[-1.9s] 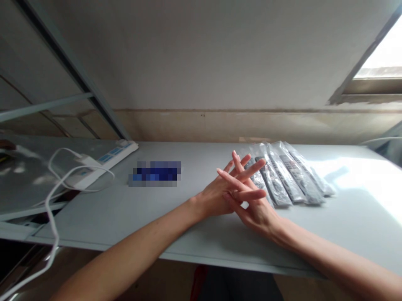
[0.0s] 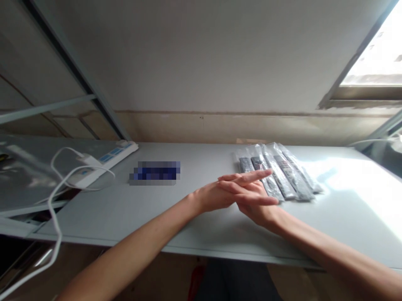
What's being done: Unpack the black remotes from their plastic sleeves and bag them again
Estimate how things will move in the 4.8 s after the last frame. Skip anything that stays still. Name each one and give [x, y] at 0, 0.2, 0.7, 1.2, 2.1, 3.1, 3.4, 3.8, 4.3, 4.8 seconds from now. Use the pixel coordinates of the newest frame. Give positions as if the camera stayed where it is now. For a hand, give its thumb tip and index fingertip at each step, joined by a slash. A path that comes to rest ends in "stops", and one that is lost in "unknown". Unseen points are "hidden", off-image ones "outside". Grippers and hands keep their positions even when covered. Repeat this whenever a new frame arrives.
black remote: [247, 168] [247, 168] [247, 168] [249, 170] [235, 156] [226, 143] [216, 148] [205, 168] [206, 185] [204, 189]
clear plastic sleeve: [246, 164] [246, 164] [246, 164] [247, 165] [229, 146] [244, 97] [281, 66] [272, 126] [225, 142] [225, 142]
left hand: [237, 189]/[271, 199] [239, 188]/[267, 191] [213, 160]/[197, 172] [211, 170]/[198, 176] [216, 151]/[218, 166] [209, 144]/[215, 153] [214, 148]/[215, 153] [221, 155]/[213, 149] [213, 171]/[217, 159] [219, 175]/[221, 158]
right hand: [231, 189]/[213, 182] [230, 187]/[214, 179] [251, 162]/[250, 165] [239, 179]/[236, 179] [237, 173]/[236, 156] [251, 85]/[260, 111] [315, 58]/[299, 90] [265, 134]/[267, 136] [243, 157]/[237, 146] [227, 176]/[221, 161]

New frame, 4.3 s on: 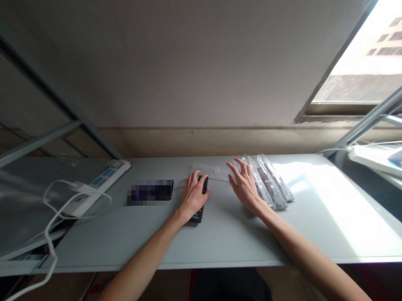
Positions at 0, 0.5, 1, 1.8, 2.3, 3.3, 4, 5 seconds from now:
black remote: [199, 202] [197, 211] stops
black remote: [250, 188] [250, 188] [251, 191] [254, 194] [211, 176] [224, 173] [211, 175] [212, 206]
clear plastic sleeve: [248, 185] [248, 185] [249, 187] [251, 192] [204, 173] [228, 171] [251, 158] [231, 169]
left hand: [206, 188]/[208, 176] [211, 191]/[211, 174] [207, 189]/[207, 174] [206, 190]/[206, 176] [201, 170]/[206, 175] [199, 169]/[204, 173] [204, 174]/[206, 173] [216, 199]/[227, 195]
right hand: [230, 176]/[226, 165] [217, 192]/[212, 178] [229, 189]/[220, 177] [261, 204]/[255, 187] [223, 187]/[225, 164] unknown

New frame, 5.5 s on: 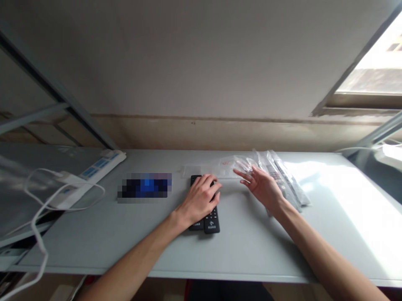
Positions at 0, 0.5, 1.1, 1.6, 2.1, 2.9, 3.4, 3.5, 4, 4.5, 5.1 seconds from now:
black remote: [270, 208] [270, 208] [270, 208] [270, 208] [270, 208] [268, 185] [235, 181] [209, 185] [212, 174] [222, 168] [231, 161]
clear plastic sleeve: [270, 208] [270, 208] [270, 208] [270, 208] [270, 208] [265, 179] [227, 169] [200, 177] [208, 171] [227, 166] [241, 157]
left hand: [217, 192]/[222, 191] [211, 182]/[217, 174] [206, 180]/[205, 168] [206, 181]/[207, 167] [206, 182]/[206, 171] [210, 180]/[211, 167] [215, 182]/[221, 166] [209, 176]/[213, 160] [205, 169]/[207, 159] [201, 166]/[203, 164] [199, 166]/[203, 168]
right hand: [252, 167]/[253, 170] [240, 169]/[244, 163] [238, 178]/[240, 156] [236, 183]/[227, 169] [231, 185]/[228, 172] [268, 193]/[270, 185] [244, 196]/[237, 180] [226, 195]/[216, 181] [234, 175]/[235, 193] [253, 164]/[251, 172] [273, 156]/[271, 154]

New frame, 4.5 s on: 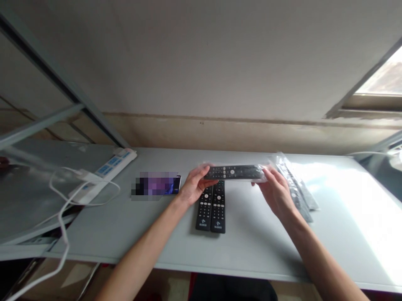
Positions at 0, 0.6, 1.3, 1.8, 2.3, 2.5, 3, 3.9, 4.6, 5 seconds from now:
black remote: [233, 172] [243, 166] [224, 192] [232, 197] [232, 203] stops
clear plastic sleeve: [239, 171] [253, 164] [260, 151] [252, 165] [263, 164] [256, 161] [246, 168] [235, 169] stops
left hand: [211, 169]/[213, 166] [210, 169]/[213, 170] [227, 201]/[230, 177] [237, 201]/[238, 176] [225, 185]/[229, 176] [210, 173]/[212, 167] [212, 178]/[214, 172] [211, 171]/[216, 164] [212, 173]/[215, 168] [211, 173]/[215, 169]
right hand: [264, 169]/[261, 176] [285, 163]/[282, 160] [285, 159]/[288, 159] [264, 164]/[267, 160] [277, 162]/[280, 155] [271, 161]/[272, 153] [258, 168]/[257, 160] [244, 172]/[248, 162] [245, 176]/[245, 162] [246, 175]/[244, 161]

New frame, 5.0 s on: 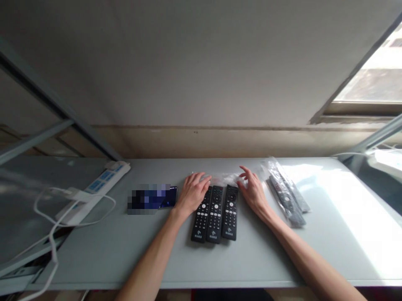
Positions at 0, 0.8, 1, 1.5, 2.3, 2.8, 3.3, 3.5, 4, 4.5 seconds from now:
left hand: [208, 183]/[212, 177] [205, 181]/[209, 176] [202, 180]/[207, 175] [201, 181]/[208, 175] [203, 180]/[209, 173] [203, 180]/[209, 172] [201, 179]/[204, 170] [198, 181]/[203, 168] [199, 182]/[206, 168] [215, 187]/[218, 176]
right hand: [241, 182]/[239, 168] [244, 180]/[239, 173] [244, 179]/[240, 177] [242, 179]/[240, 175] [249, 173]/[252, 166] [244, 176]/[241, 167] [241, 182]/[238, 169] [241, 186]/[237, 170] [243, 184]/[233, 171] [233, 188]/[229, 174]

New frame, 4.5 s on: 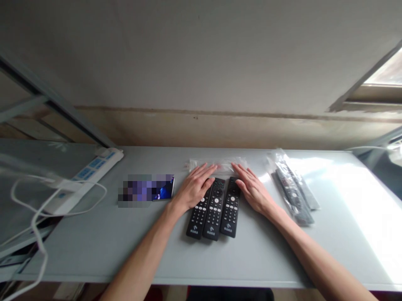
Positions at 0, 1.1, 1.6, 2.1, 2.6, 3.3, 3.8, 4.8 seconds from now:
black remote in plastic sleeve: [293, 195] [293, 195] [293, 193] [286, 194] [276, 197] [275, 196] [228, 180] [231, 174]
left hand: [215, 179]/[219, 168] [210, 175]/[215, 170] [210, 174]/[213, 169] [211, 176]/[215, 168] [211, 176]/[214, 167] [220, 181]/[221, 166] [218, 176]/[219, 171] [202, 163]/[203, 164]
right hand: [236, 181]/[231, 165] [256, 173]/[250, 161] [292, 207]/[290, 194] [284, 194]/[286, 191] [278, 204]/[274, 205] [273, 208]/[280, 196] [248, 182]/[253, 167] [263, 172]/[262, 185]

